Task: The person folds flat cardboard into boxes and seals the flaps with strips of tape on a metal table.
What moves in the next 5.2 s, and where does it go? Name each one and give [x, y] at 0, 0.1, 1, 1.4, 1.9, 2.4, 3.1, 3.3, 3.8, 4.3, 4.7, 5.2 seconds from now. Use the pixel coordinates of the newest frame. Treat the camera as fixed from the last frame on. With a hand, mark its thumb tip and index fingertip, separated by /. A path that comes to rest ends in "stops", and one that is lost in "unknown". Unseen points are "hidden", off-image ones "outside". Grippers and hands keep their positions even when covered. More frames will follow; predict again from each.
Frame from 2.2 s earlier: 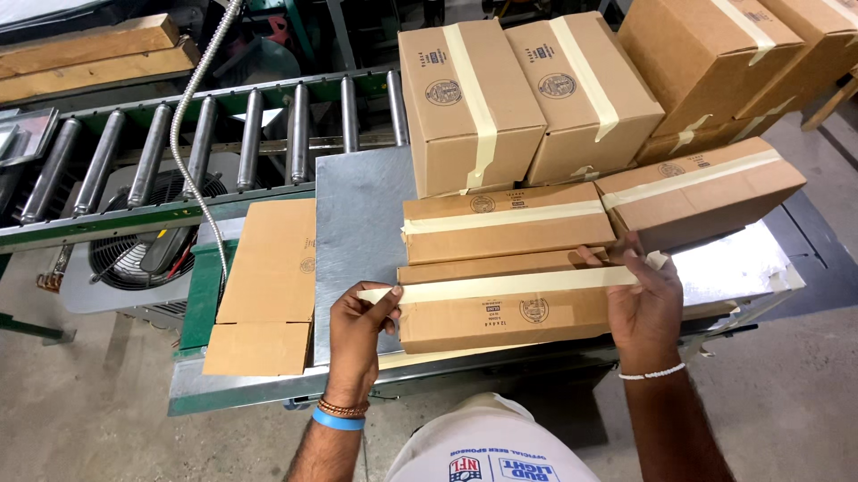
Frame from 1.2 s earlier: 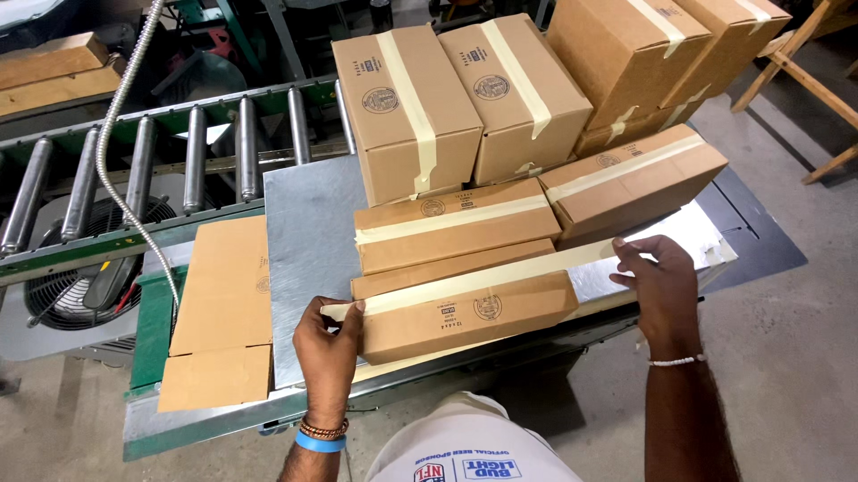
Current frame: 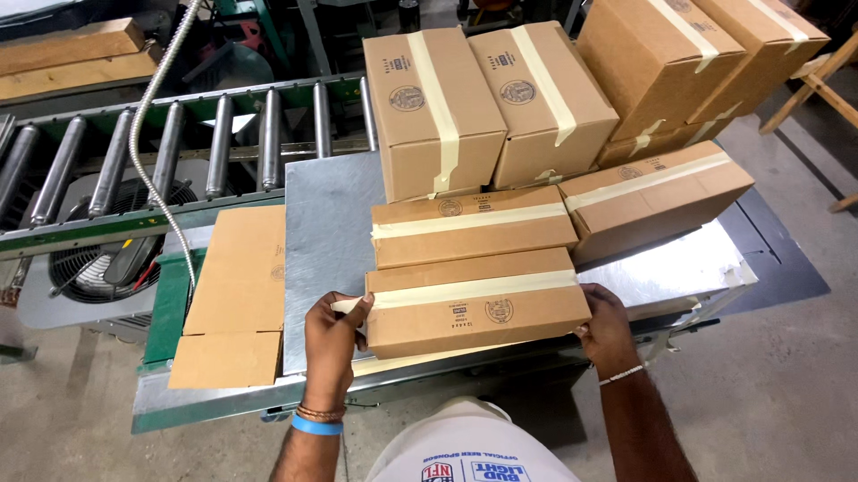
long narrow cardboard box: [476, 304] [476, 303] [475, 301] [469, 300] [468, 300] [470, 299] [345, 338] [326, 311] [321, 196] [324, 183] [329, 181] [329, 173]
strip of masking tape: [476, 288] [475, 287] [473, 285] [465, 287] [464, 292] [467, 291] [344, 329] [321, 299] [316, 186] [318, 169] [324, 167] [330, 163]
left hand: [370, 296]/[363, 309] [370, 295]/[366, 305] [352, 300]/[347, 300] [457, 351]/[427, 287] [448, 354]/[433, 292] [448, 338]/[390, 281] [336, 352]/[273, 342] [338, 334]/[281, 308] [304, 204]/[283, 182] [354, 257]/[338, 210] [362, 255]/[340, 209] [291, 273]/[254, 249]
right hand: [574, 290]/[575, 292] [574, 294]/[570, 293] [575, 295]/[573, 282] [518, 292]/[507, 272] [439, 353]/[451, 286] [527, 313]/[563, 258] [453, 377]/[457, 319] [426, 374]/[430, 317] [476, 372]/[467, 344] [487, 378]/[476, 351] [487, 379]/[478, 353] [466, 379]/[455, 354]

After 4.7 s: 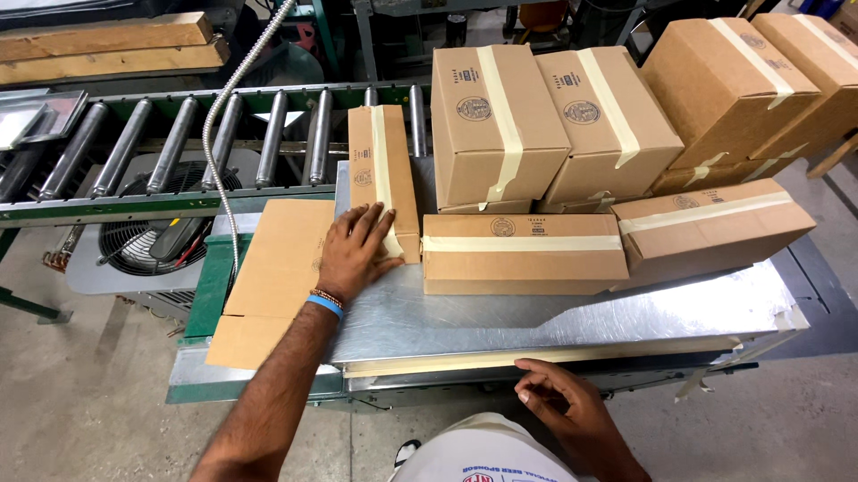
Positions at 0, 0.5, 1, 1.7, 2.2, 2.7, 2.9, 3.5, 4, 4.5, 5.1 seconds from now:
foldable long cardboard box: [272, 281] [272, 281] [280, 283] [150, 342] [434, 285] [521, 356] [517, 348] [518, 316] [522, 325] [507, 319] [485, 314]
left hand: [406, 258]/[392, 211] [340, 268]/[306, 241] [283, 334]/[275, 366] outside/[65, 471] [237, 396]/[223, 355] [339, 370]/[347, 301] [365, 355]/[375, 293] [422, 308]/[395, 266] [465, 354]/[442, 298] [519, 376]/[486, 305] [491, 343]/[491, 298]
right hand: [523, 395]/[514, 368] [501, 392]/[491, 367] [462, 399]/[451, 375] [437, 392]/[430, 371] [585, 309]/[587, 275] [610, 398]/[629, 346] [611, 396]/[632, 335] [609, 339]/[620, 291] [600, 330]/[628, 266] [592, 327]/[591, 278] [566, 317]/[569, 276]

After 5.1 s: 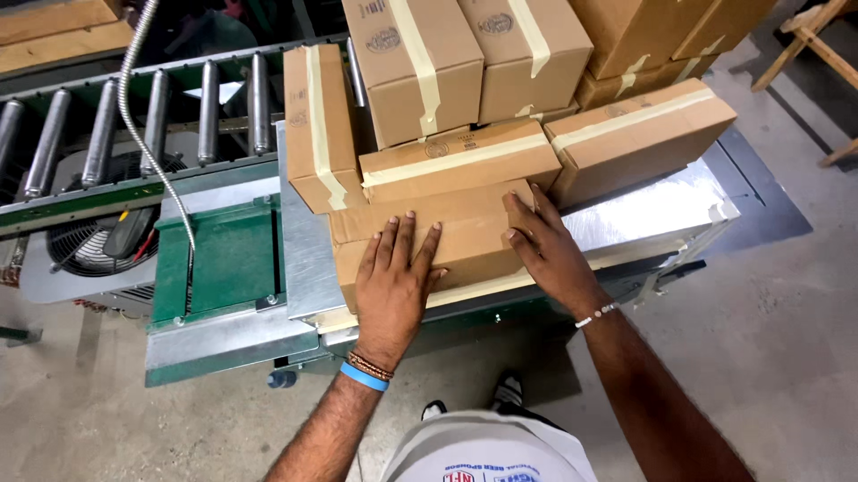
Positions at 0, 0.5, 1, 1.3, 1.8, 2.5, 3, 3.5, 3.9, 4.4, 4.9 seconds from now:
strip of masking tape: hidden hidden [695, 256] [697, 251] [692, 270] [590, 365] [441, 275] [443, 274] [442, 251] [408, 224] [424, 216]
left hand: [443, 269]/[436, 225] [435, 281]/[427, 239] [436, 281]/[427, 240] [436, 283]/[429, 241] [436, 282]/[428, 240] [433, 280]/[426, 238] [424, 282]/[424, 238] [462, 250]/[457, 246] [386, 317]/[384, 318] [296, 258]/[294, 266] [325, 241]/[328, 251]
right hand: [508, 232]/[509, 193] [606, 236]/[614, 213] [735, 220]/[736, 200] [724, 213]/[713, 204] [754, 268]/[745, 271] [604, 324]/[582, 314] [482, 234]/[471, 217] [480, 228]/[482, 212] [495, 193]/[499, 189] [512, 188]/[529, 185] [530, 186]/[541, 189]

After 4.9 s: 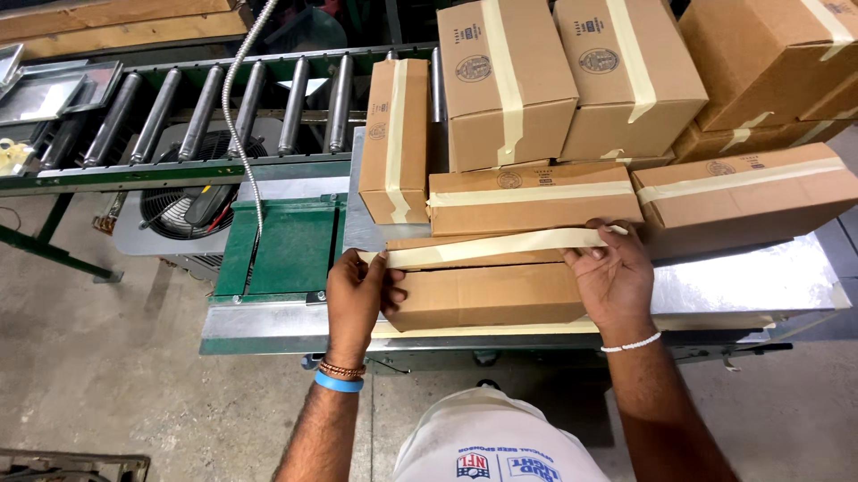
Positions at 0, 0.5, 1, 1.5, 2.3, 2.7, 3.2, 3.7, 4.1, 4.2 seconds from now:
strip of masking tape: [485, 246] [496, 257] [500, 253] [487, 257] stops
left hand: [383, 256]/[384, 264] [388, 259]/[385, 268] [392, 260]/[380, 266] [372, 257]/[375, 263] [377, 264]/[370, 274] stops
right hand: [605, 233]/[617, 239] [600, 244]/[627, 244] [606, 235]/[634, 237] [594, 238]/[618, 238] [595, 243]/[617, 240] [593, 244]/[617, 240] [590, 240]/[614, 239] [606, 242]/[620, 246] [611, 253]/[619, 259] [609, 255]/[617, 263]

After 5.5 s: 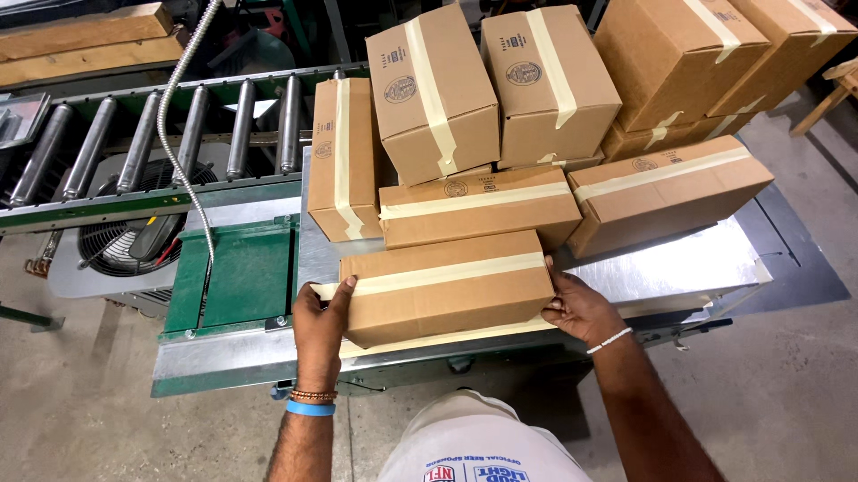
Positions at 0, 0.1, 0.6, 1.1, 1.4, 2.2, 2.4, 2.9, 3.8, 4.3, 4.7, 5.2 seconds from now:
foldable long cardboard box: [446, 288] [447, 287] [439, 287] [444, 284] [445, 284] [447, 285] [448, 286] [451, 290] [467, 332] [447, 303] [452, 293] [451, 285]
left hand: [347, 280]/[337, 294] [346, 281]/[336, 296] [347, 277]/[327, 301] [350, 277]/[333, 296] [342, 274]/[336, 291] [338, 283]/[346, 297] [343, 287]/[350, 297] [313, 305]/[346, 301] [357, 359]/[339, 322] [410, 342]/[373, 306] [402, 303]/[329, 272] [415, 295]/[398, 260]
right hand: [541, 260]/[542, 283] [542, 266]/[543, 282] [485, 302]/[515, 253] [377, 329]/[395, 271] [351, 342]/[352, 283] [359, 336]/[328, 291] [360, 346]/[334, 289] [553, 265]/[564, 256] [568, 358]/[595, 315] [521, 323]/[531, 277] [507, 287]/[545, 227] [508, 264]/[531, 261]

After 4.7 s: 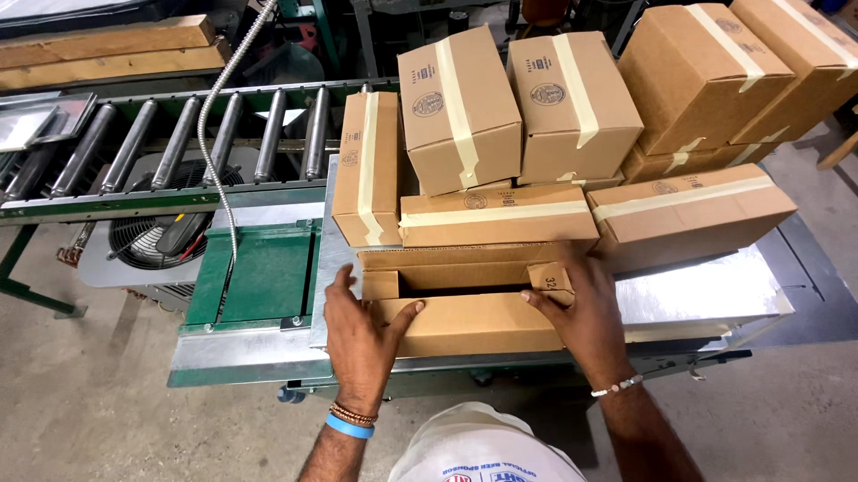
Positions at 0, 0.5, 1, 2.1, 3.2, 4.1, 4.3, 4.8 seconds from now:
foldable long cardboard box: [472, 300] [471, 292] [473, 289] [473, 289] [472, 293] [464, 292] [467, 290] [470, 283]
strip of masking tape: hidden hidden hidden [754, 342] outside [481, 296] [484, 291] [481, 284]
left hand: [422, 306]/[354, 271] [436, 300]/[421, 264] [454, 323]/[439, 273] [446, 325]/[445, 276] [449, 321]/[441, 275] [451, 309]/[442, 272] [457, 295]/[443, 272] [488, 271]/[483, 266]
right hand: [527, 298]/[568, 241] [529, 275]/[552, 274] [566, 313]/[573, 282] [794, 290]/[783, 284] [665, 446]/[665, 452] [506, 265]/[529, 230] [496, 270]/[533, 219] [494, 263]/[529, 213]

